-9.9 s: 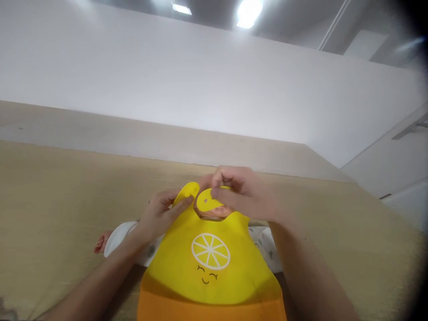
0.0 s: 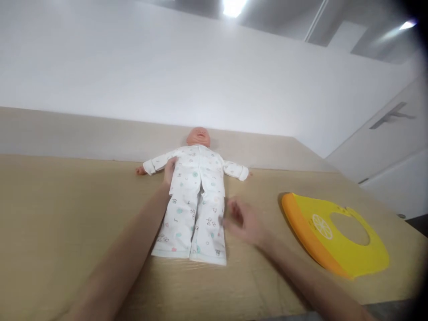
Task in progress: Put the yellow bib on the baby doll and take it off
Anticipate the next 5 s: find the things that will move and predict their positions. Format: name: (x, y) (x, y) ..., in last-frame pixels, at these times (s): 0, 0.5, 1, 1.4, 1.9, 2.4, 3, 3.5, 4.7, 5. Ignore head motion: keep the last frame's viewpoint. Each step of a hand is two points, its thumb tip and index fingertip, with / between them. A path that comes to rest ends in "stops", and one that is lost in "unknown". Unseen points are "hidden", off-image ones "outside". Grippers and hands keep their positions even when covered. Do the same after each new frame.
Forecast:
right hand: (224, 218)/(230, 212) (225, 256)/(226, 254) (231, 259)/(227, 255) (234, 258)/(232, 260) (243, 256)/(244, 262) (245, 180)/(242, 182) (246, 170)/(245, 179) (249, 169)/(247, 175) (247, 174)/(246, 172) (248, 179)/(245, 180)

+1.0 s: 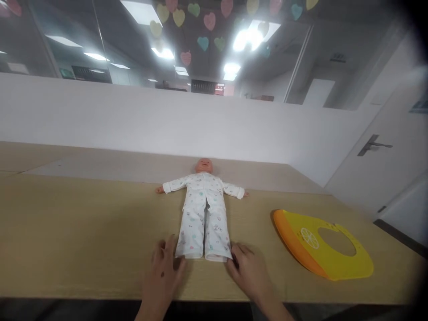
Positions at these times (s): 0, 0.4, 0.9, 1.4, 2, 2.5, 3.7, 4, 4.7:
left hand: (178, 255)/(172, 238) (174, 256)/(174, 251) (175, 267)/(177, 263) (166, 200)/(166, 202) (161, 189)/(161, 194) (159, 188)/(160, 189) (160, 191)/(159, 191) (160, 193)/(160, 194) (167, 202)/(168, 204)
right hand: (232, 257)/(229, 256) (234, 256)/(233, 260) (239, 248)/(242, 257) (244, 197)/(242, 200) (245, 191)/(245, 198) (248, 190)/(247, 195) (246, 194)/(246, 193) (248, 198)/(246, 199) (248, 201)/(247, 203)

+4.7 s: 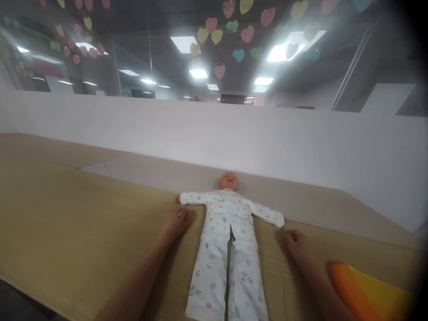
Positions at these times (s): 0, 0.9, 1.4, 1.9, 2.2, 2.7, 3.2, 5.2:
yellow silicone bib: (374, 299) (374, 299) (374, 299) (374, 299) outside outside outside hidden
left hand: (186, 214)/(187, 216) (189, 227)/(190, 229) (191, 225)/(192, 225) stops
right hand: (287, 232)/(285, 234) (288, 242)/(284, 243) (339, 284)/(325, 276) outside outside outside outside unknown

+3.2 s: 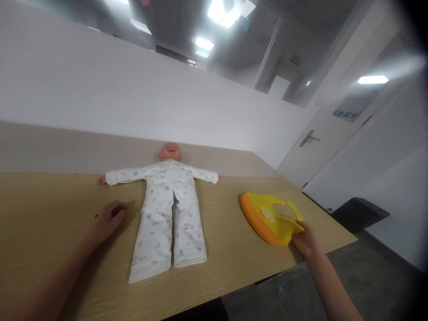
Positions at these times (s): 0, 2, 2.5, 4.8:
yellow silicone bib: (272, 218) hidden (176, 174) (170, 178)

